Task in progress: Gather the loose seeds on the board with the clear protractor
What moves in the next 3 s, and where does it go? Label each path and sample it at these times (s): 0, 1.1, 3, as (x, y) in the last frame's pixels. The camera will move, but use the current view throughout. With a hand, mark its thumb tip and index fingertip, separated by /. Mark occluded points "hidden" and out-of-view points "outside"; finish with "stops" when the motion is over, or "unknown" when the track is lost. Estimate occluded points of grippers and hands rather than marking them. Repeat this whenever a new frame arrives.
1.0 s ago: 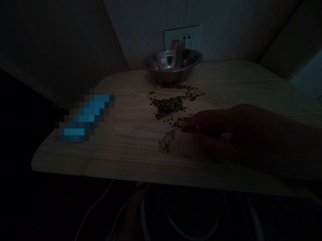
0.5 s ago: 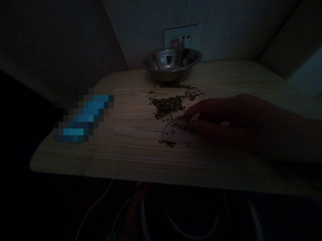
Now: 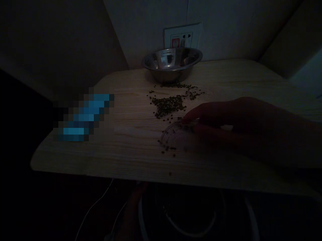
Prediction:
clear plastic protractor: (184, 136) (183, 148) (182, 168)
right hand: (195, 131)/(180, 129) (193, 143)/(178, 144) (199, 158)/(179, 162)

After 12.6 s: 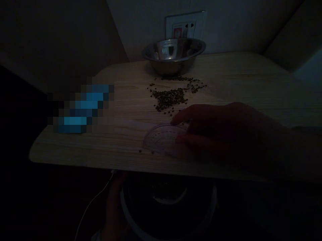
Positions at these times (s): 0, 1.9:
clear plastic protractor: (169, 140) (211, 107)
loose green seeds: (172, 98) (180, 100)
dark round bin with white rim: (169, 203) (193, 205)
left hand: (128, 171)/(133, 173) (143, 171)/(155, 166)
right hand: (179, 137)/(171, 129) (226, 99)/(209, 98)

